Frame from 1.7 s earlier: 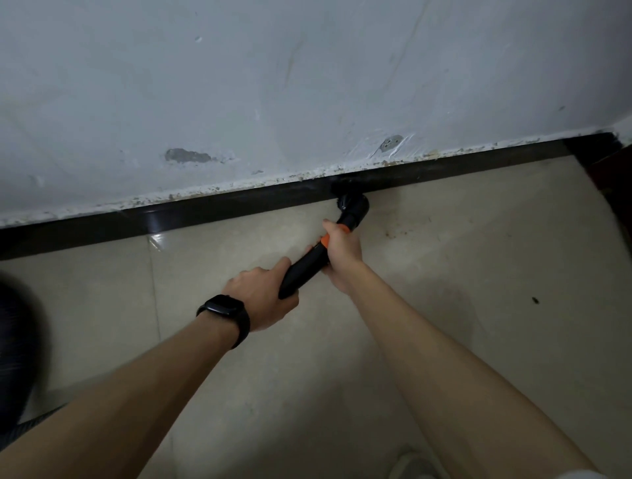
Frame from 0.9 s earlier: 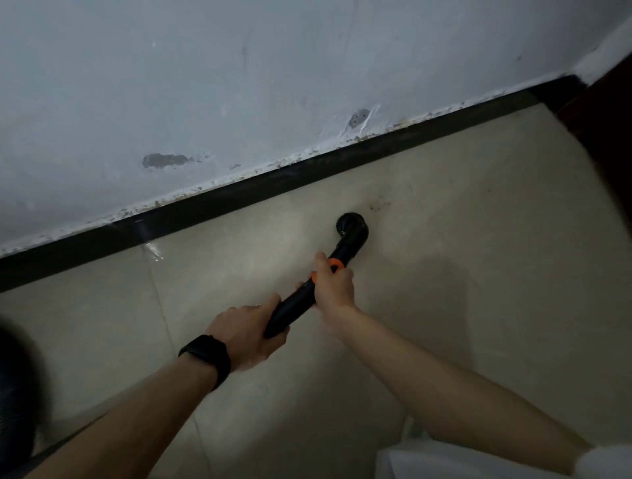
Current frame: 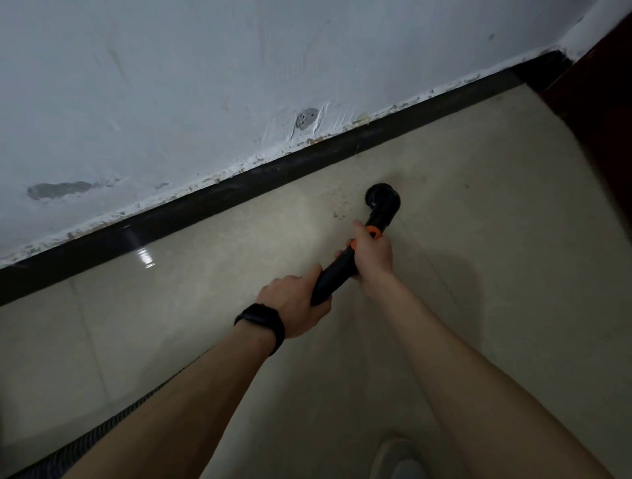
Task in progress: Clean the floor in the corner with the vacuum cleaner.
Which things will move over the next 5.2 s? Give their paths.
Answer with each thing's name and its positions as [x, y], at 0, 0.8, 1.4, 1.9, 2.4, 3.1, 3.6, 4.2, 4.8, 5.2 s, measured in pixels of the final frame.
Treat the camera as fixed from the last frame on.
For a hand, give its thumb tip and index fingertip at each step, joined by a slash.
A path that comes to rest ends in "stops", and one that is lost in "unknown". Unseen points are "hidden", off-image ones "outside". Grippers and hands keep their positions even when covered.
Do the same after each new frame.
black vacuum hose with brush nozzle: [335, 274] [340, 241] [313, 316] [289, 288] [307, 332] [314, 272] [317, 298] [328, 276] [364, 223] [457, 225]
left hand: [331, 294]/[320, 283] [337, 261]/[324, 250] [308, 337]/[297, 321] [282, 305]/[269, 295] [301, 354]/[291, 336] [309, 290]/[296, 279] [311, 316]/[301, 300] [326, 298]/[315, 283] [367, 243]/[356, 231] [469, 242]/[452, 231]
right hand: [353, 224]/[353, 236] [344, 195]/[346, 204] [328, 262]/[333, 269] [296, 235]/[306, 243] [322, 274]/[326, 283] [319, 224]/[322, 233] [332, 245]/[337, 255] [342, 225]/[351, 234] [381, 177]/[382, 193] [474, 191]/[468, 203]

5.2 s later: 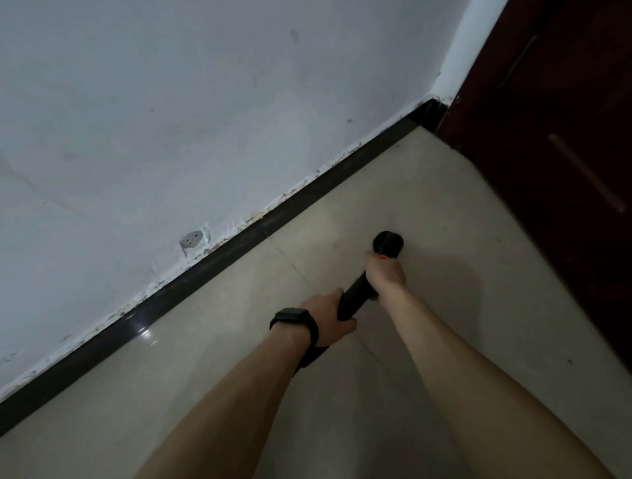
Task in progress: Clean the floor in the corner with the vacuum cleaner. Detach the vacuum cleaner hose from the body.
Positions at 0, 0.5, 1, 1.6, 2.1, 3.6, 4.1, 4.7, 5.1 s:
black vacuum hose with brush nozzle: [354, 298] [375, 238] [393, 175] [389, 176] [313, 245] [284, 349] [249, 310] [120, 451] hidden
left hand: [357, 320]/[345, 309] [373, 257]/[360, 247] [389, 186]/[378, 180] [384, 182]/[376, 176] [316, 252]/[302, 249] [276, 371]/[264, 367] [244, 331]/[232, 328] outside unknown
right hand: [368, 258]/[368, 268] [379, 208]/[378, 218] [392, 152]/[394, 163] [397, 150]/[391, 163] [325, 203]/[329, 216] [291, 314]/[296, 317] [248, 276]/[250, 279] [109, 399]/[142, 381] unknown

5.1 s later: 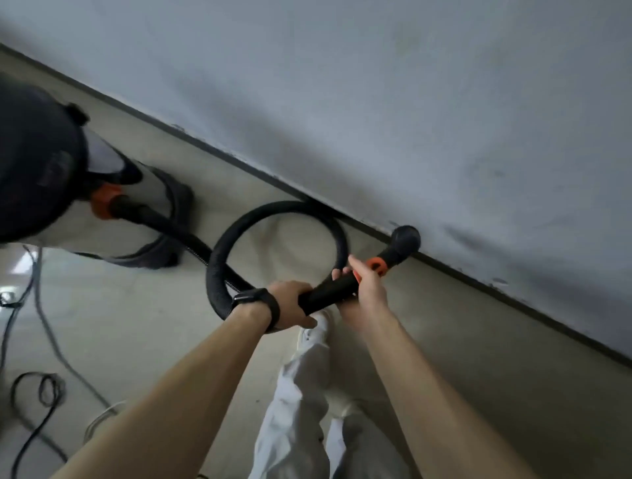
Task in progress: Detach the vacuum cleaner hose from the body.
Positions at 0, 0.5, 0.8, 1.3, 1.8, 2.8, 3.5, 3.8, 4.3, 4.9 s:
black vacuum hose with brush nozzle: [328, 293] hidden hidden hidden outside outside outside outside outside outside

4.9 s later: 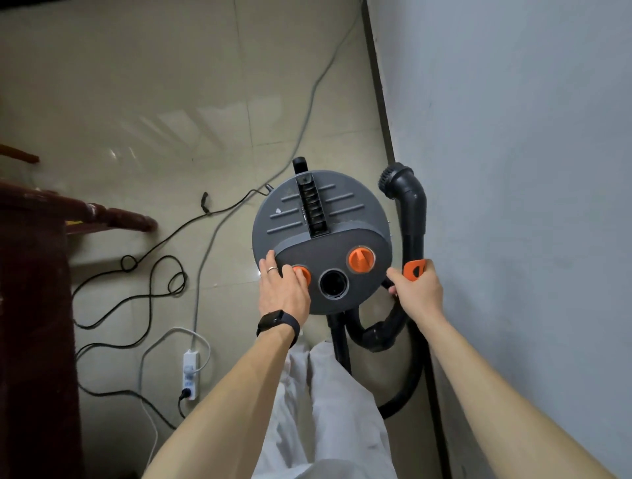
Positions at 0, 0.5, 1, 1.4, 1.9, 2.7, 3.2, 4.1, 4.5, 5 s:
black vacuum hose with brush nozzle: [381, 334] [410, 387] [488, 256] [399, 173] outside hidden outside [178, 84] [221, 196] [194, 220]
left hand: [295, 267]/[295, 280] [338, 268]/[385, 224] [227, 115]/[208, 26] [151, 207]/[73, 23] unknown
right hand: [389, 266]/[406, 263] [381, 288]/[385, 272] [421, 299]/[465, 251] [407, 236]/[420, 194] [382, 196]/[418, 158] unknown

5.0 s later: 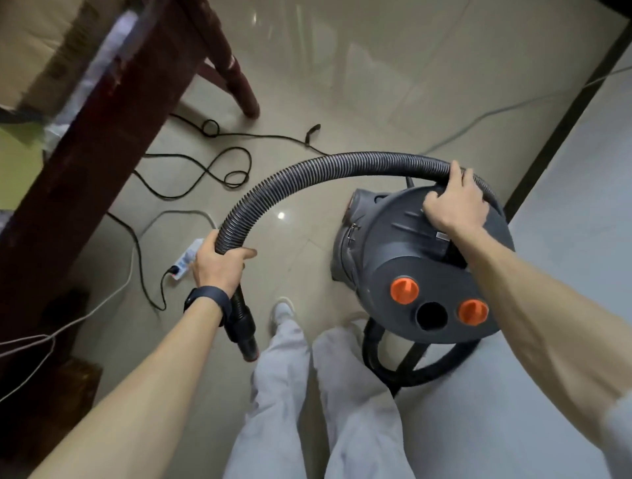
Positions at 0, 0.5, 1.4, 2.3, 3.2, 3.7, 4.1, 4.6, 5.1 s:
black vacuum hose with brush nozzle: [346, 165] [339, 155] [335, 189] [404, 277] [441, 272] [453, 287] [426, 267] [434, 275] [436, 300]
grey canister vacuum body with orange knobs: [425, 262] [425, 262] [425, 262] [425, 262] [424, 283] [421, 281] [410, 277] [405, 275] [404, 275]
left hand: [254, 251]/[238, 243] [262, 235]/[249, 234] [262, 283]/[251, 280] [308, 332]/[303, 335] [358, 326]/[343, 295] [353, 265]/[348, 242] [342, 258]/[333, 230] [354, 248]/[354, 240] [355, 262]/[345, 243]
right hand: [434, 194]/[455, 166] [423, 188]/[440, 182] [420, 265]/[461, 257] [393, 403]/[413, 421] [465, 373]/[475, 372] [419, 342]/[497, 340] [408, 344]/[479, 346] [401, 333]/[463, 346] [401, 348]/[463, 348]

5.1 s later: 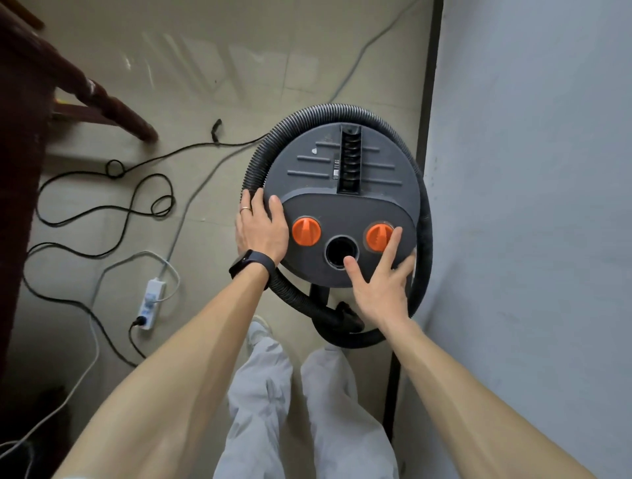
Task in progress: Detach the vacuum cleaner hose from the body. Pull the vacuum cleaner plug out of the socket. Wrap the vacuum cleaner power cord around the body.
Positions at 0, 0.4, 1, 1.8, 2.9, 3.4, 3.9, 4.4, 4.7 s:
black vacuum hose with brush nozzle: [281, 131] [168, 380] stops
black vacuum power cord with plug: [156, 200] [156, 200] [156, 200] [112, 245] [153, 209] [401, 398] hidden hidden outside
left hand: [271, 198]/[259, 190] [255, 264]/[240, 239] [92, 407]/[84, 387] [135, 318]/[139, 325] unknown
right hand: [349, 255]/[404, 227] [333, 294]/[351, 253] [108, 393]/[116, 364] [145, 321]/[146, 303] outside unknown

